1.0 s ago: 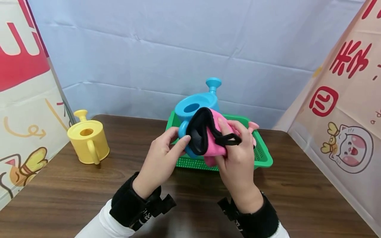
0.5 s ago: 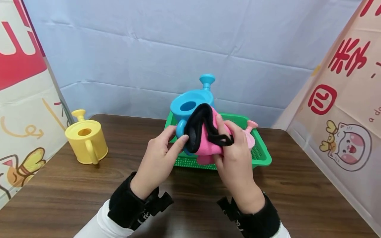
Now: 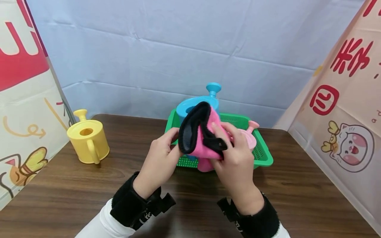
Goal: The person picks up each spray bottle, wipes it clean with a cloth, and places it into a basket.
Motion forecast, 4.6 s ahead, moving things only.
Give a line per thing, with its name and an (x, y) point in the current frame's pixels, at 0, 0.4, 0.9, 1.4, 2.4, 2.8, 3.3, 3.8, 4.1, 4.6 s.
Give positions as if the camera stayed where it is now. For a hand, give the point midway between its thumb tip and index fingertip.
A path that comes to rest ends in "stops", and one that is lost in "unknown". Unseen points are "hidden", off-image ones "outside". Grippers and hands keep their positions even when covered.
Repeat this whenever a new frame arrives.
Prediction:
blue plastic watering can: (198, 116) (189, 107) (196, 111) (203, 114) (196, 115) (203, 119) (189, 108) (204, 119) (203, 121) (185, 109)
pink cloth with black trim: (202, 134) (193, 142) (201, 144) (198, 139) (204, 146) (210, 140) (202, 148) (215, 143) (214, 143) (198, 152)
left hand: (193, 135) (182, 127) (191, 136) (196, 139) (188, 135) (193, 139) (174, 122) (190, 140) (190, 138) (171, 121)
right hand: (214, 133) (201, 143) (213, 135) (209, 137) (209, 139) (217, 138) (202, 152) (222, 140) (222, 139) (202, 152)

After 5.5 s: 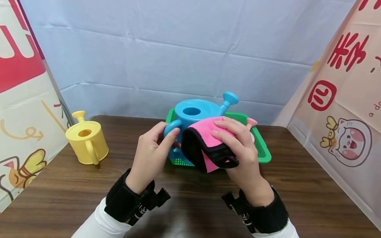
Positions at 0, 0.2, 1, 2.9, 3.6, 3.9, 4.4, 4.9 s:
blue plastic watering can: (197, 118) (190, 114) (190, 114) (200, 131) (179, 112) (192, 124) (199, 136) (201, 136)
pink cloth with black trim: (208, 142) (200, 146) (201, 148) (237, 127) (208, 135) (224, 131) (237, 126) (242, 125)
left hand: (182, 133) (174, 126) (172, 126) (184, 135) (158, 120) (173, 130) (186, 145) (189, 146)
right hand: (216, 140) (207, 145) (209, 144) (231, 129) (211, 139) (220, 129) (232, 126) (238, 125)

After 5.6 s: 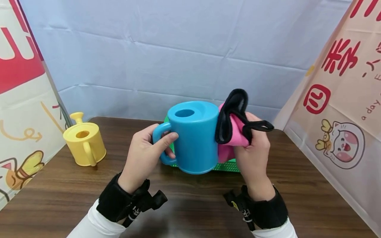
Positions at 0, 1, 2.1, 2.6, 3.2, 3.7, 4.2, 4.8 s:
blue plastic watering can: (194, 136) (200, 142) (193, 134) (203, 134) (200, 133) (199, 131) (197, 116) (189, 134)
pink cloth with black trim: (233, 126) (246, 123) (233, 128) (243, 120) (241, 121) (235, 120) (188, 141) (224, 131)
left hand: (177, 138) (177, 144) (170, 138) (199, 157) (196, 153) (193, 150) (190, 139) (193, 156)
right hand: (239, 119) (258, 115) (238, 122) (252, 118) (245, 120) (244, 126) (200, 141) (234, 125)

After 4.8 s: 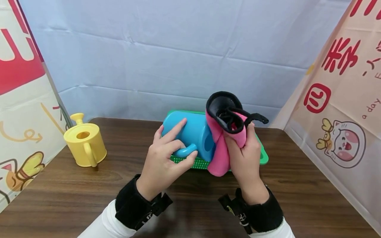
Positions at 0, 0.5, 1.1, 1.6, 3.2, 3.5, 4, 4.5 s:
blue plastic watering can: (189, 134) (179, 130) (191, 132) (174, 122) (201, 123) (198, 121) (203, 112) (210, 127)
pink cloth with black trim: (225, 130) (204, 135) (234, 125) (195, 141) (249, 130) (239, 127) (206, 141) (250, 124)
right hand: (235, 125) (214, 137) (239, 122) (207, 138) (250, 130) (242, 128) (218, 133) (260, 115)

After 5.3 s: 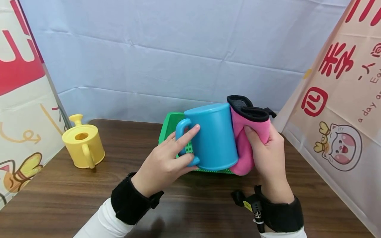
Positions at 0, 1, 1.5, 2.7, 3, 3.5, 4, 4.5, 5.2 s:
blue plastic watering can: (211, 137) (214, 147) (197, 136) (189, 122) (191, 124) (204, 150) (216, 157) (209, 147) (198, 139)
pink cloth with black trim: (248, 130) (247, 131) (220, 134) (221, 136) (222, 138) (222, 139) (242, 135) (235, 135) (222, 135)
left hand: (197, 165) (200, 173) (193, 163) (191, 152) (191, 156) (200, 173) (205, 183) (201, 175) (196, 167)
right hand: (251, 123) (249, 127) (226, 133) (224, 131) (225, 134) (229, 134) (243, 126) (237, 128) (228, 134)

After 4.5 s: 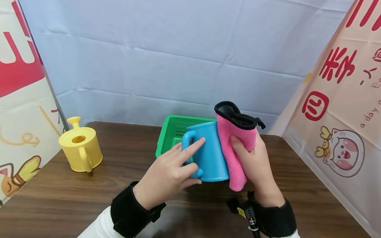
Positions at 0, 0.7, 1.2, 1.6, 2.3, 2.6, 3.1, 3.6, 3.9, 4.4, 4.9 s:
blue plastic watering can: (208, 151) (197, 143) (202, 159) (199, 139) (193, 125) (198, 128) (202, 132) (202, 141) (202, 162) (201, 127) (189, 122)
pink cloth with black trim: (236, 139) (223, 139) (218, 141) (206, 148) (202, 160) (202, 158) (207, 156) (210, 156) (214, 150) (205, 154) (200, 161)
left hand: (201, 180) (195, 172) (200, 180) (205, 171) (190, 163) (196, 166) (203, 173) (203, 182) (205, 182) (203, 166) (188, 154)
right hand: (238, 132) (228, 138) (223, 136) (209, 143) (203, 158) (205, 153) (207, 148) (211, 142) (218, 138) (205, 149) (201, 156)

